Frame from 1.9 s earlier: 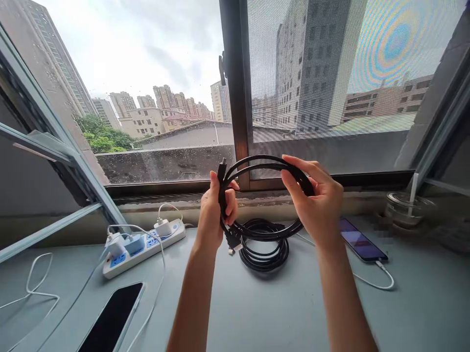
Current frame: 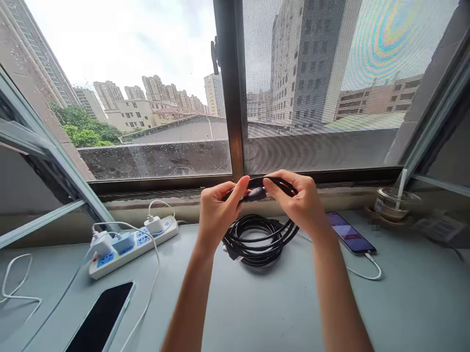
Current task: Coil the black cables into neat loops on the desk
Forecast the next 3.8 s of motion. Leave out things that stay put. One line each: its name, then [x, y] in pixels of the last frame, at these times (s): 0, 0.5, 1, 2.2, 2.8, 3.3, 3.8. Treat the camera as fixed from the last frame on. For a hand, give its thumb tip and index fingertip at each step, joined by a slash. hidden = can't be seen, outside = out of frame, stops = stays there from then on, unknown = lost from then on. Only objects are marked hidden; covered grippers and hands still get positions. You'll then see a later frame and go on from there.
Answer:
coiled black cable: [258, 215] [247, 225] [262, 198] [258, 237] stops
left hand: [248, 179]/[244, 200] [241, 177]/[230, 172] [253, 188]/[249, 192] [252, 237]/[240, 219] [244, 230]/[240, 224] stops
right hand: [263, 182]/[260, 187] [237, 204]/[237, 188] [284, 163]/[284, 156] [263, 224]/[263, 218] [259, 223]/[263, 219] [256, 221]/[259, 217] [261, 225]/[262, 215]

